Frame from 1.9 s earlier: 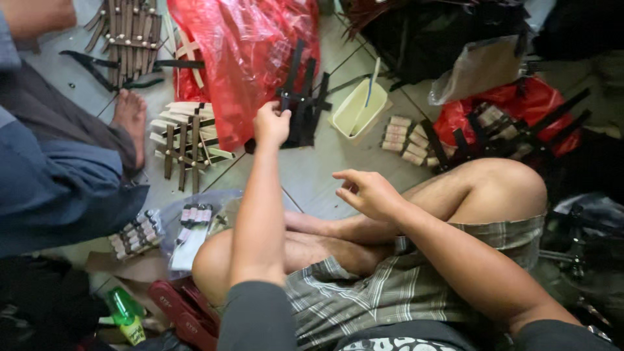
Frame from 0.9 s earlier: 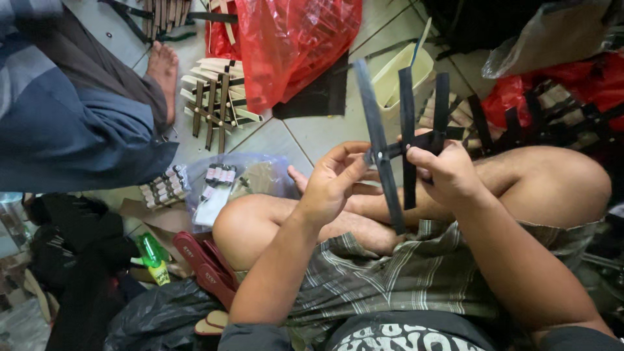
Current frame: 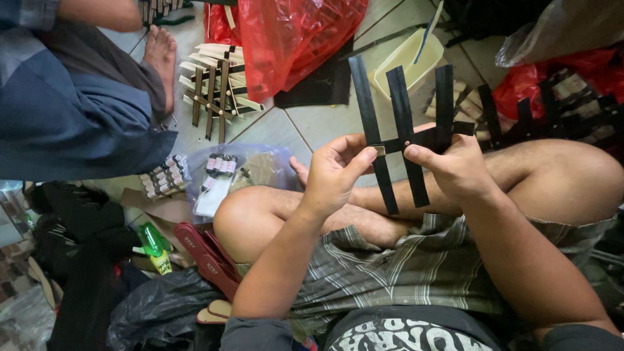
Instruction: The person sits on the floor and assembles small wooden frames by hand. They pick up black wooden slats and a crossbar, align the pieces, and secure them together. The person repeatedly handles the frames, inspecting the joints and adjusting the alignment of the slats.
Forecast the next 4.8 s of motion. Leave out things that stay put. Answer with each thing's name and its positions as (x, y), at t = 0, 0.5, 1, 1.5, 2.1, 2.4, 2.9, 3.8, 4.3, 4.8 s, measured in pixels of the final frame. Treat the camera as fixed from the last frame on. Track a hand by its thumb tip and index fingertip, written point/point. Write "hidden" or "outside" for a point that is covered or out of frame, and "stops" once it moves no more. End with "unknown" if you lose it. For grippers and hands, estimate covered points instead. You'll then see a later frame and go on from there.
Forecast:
black three-slat frame with crossbar: (407, 143) (401, 145) (382, 143) (361, 151) (357, 161) (360, 162) (361, 163) (389, 144) hidden hidden
left hand: (370, 151)/(375, 139) (379, 144)/(377, 135) (379, 152)/(371, 136) (376, 147)/(366, 130) (381, 159)/(377, 144) (380, 160)/(379, 146) (380, 159)/(378, 146) (364, 148)/(367, 136) (357, 144)/(353, 121) (355, 135)/(361, 128)
right hand: (409, 152)/(408, 140) (407, 153)/(409, 139) (410, 145)/(408, 128) (430, 137)/(395, 132) (414, 161)/(406, 149) (414, 160)/(406, 151) (408, 153)/(401, 141) (419, 134)/(414, 130) (517, 34)/(523, 21) outside

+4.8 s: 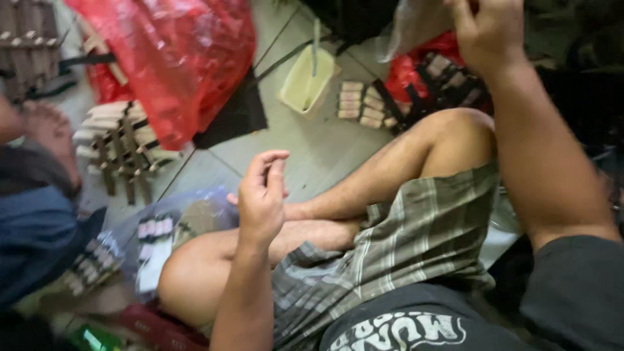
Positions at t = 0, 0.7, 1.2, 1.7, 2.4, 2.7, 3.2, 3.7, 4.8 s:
black and brown three-slat frame with studded crossbar: (473, 90) (473, 90) (473, 90) (436, 119) (384, 161) (382, 158) (386, 179) stops
left hand: (280, 165)/(286, 157) (318, 168)/(313, 153) (324, 172)/(318, 156) (328, 176)/(317, 149) (328, 190)/(338, 165) (320, 185)/(336, 162) (331, 200)/(345, 177) (338, 200)/(341, 180) (340, 188)/(335, 172)
right hand: (471, 16)/(472, 21) (602, 95)/outside (524, 98)/(578, 78) unknown

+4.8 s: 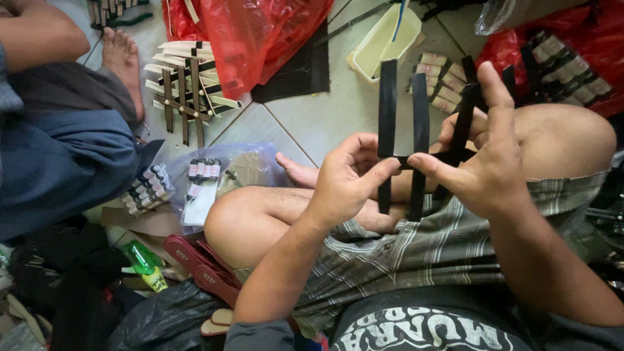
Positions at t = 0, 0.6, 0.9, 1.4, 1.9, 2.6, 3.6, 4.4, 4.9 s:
black and brown three-slat frame with studded crossbar: (420, 161) (396, 164) (372, 163) (379, 170) (380, 173) (383, 171) (396, 155) (415, 162) (457, 4)
left hand: (393, 165)/(390, 145) (394, 178)/(386, 142) (387, 158)/(370, 147) (397, 170)/(373, 148) (397, 173)/(386, 141) (397, 168)/(384, 141) (376, 153)/(377, 151) (377, 163)/(386, 147) (318, 131)/(311, 103)
right hand: (416, 160)/(489, 67) (435, 164)/(477, 84) (439, 161)/(440, 103) (438, 175)/(420, 134) (426, 173)/(429, 131) (416, 182)/(419, 122) (429, 155)/(419, 160) (463, 166)/(441, 164) (519, 5)/(504, 28)

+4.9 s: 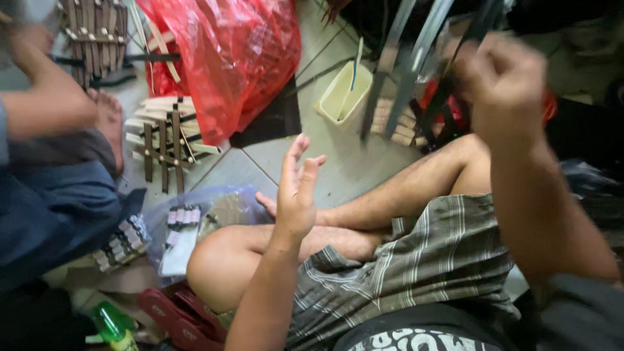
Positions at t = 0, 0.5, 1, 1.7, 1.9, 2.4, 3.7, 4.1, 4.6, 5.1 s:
black and brown three-slat frame with studded crossbar: (421, 54) outside (393, 170) (391, 184) (392, 192) (393, 209) (390, 221) (394, 200) (374, 162) (433, 12)
left hand: (309, 161)/(301, 137) (315, 163)/(309, 143) (364, 194)/(361, 183) (365, 194)/(355, 185) (367, 195)/(361, 193) (383, 217)/(382, 207) (387, 232)/(385, 217) (391, 208)/(387, 191) (369, 176)/(365, 163) (358, 183)/(350, 159)
right hand: (464, 56)/(456, 73) outside (438, 138)/(421, 149) (425, 188)/(444, 147) (423, 182)/(436, 161) (416, 192)/(414, 175) (416, 224)/(428, 192) (418, 195)/(421, 186) (417, 170)/(412, 147) (483, 21)/(482, 5)

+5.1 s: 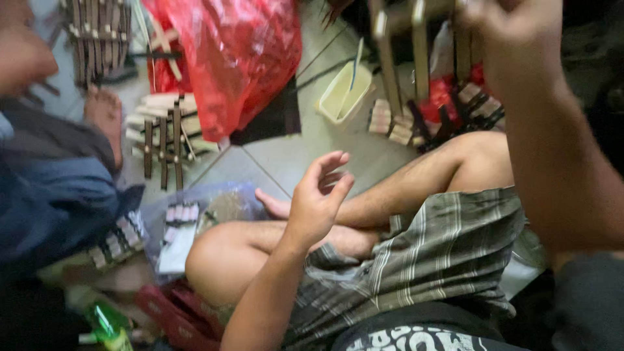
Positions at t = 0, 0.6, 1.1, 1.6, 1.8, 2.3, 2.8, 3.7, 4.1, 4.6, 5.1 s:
black three-slat frame with crossbar: (449, 119) (449, 119) (449, 119) (449, 119) (449, 119) (468, 104) (356, 171) (360, 178) (365, 180) (375, 178) (399, 170)
left hand: (349, 179)/(340, 155) (361, 177)/(362, 157) (367, 180)/(366, 162) (364, 182)/(361, 163) (365, 184)/(362, 164) (376, 188)/(362, 154) (358, 177)/(338, 167) (370, 181)/(333, 174) (364, 183)/(339, 173) (359, 184)/(345, 175) (350, 183)/(364, 168)
right hand: (467, 21)/(466, 5) outside (572, 178)/(574, 174) (478, 125)/(484, 107) (472, 127)/(478, 120) (507, 93)/(506, 80) (429, 159)/(404, 152) (399, 179)/(384, 168) (399, 173)/(390, 167) (397, 171)/(390, 161) (415, 159)/(409, 156)

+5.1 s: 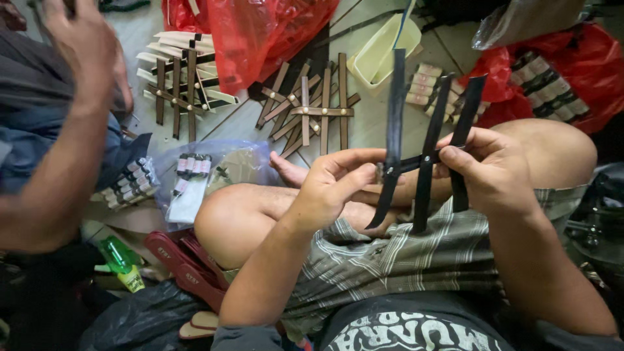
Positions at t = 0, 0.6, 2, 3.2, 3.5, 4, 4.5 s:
left hand: (372, 170)/(390, 153) (383, 172)/(398, 150) (382, 171)/(364, 142) (362, 157)/(366, 131) (367, 157)/(375, 143) (386, 156)/(388, 134) (379, 160)/(380, 137)
right hand: (448, 149)/(442, 144) (447, 154)/(441, 148) (453, 153)/(447, 146) (493, 33)/(500, 31) outside (595, 195)/(604, 182) (587, 182)/(584, 172)

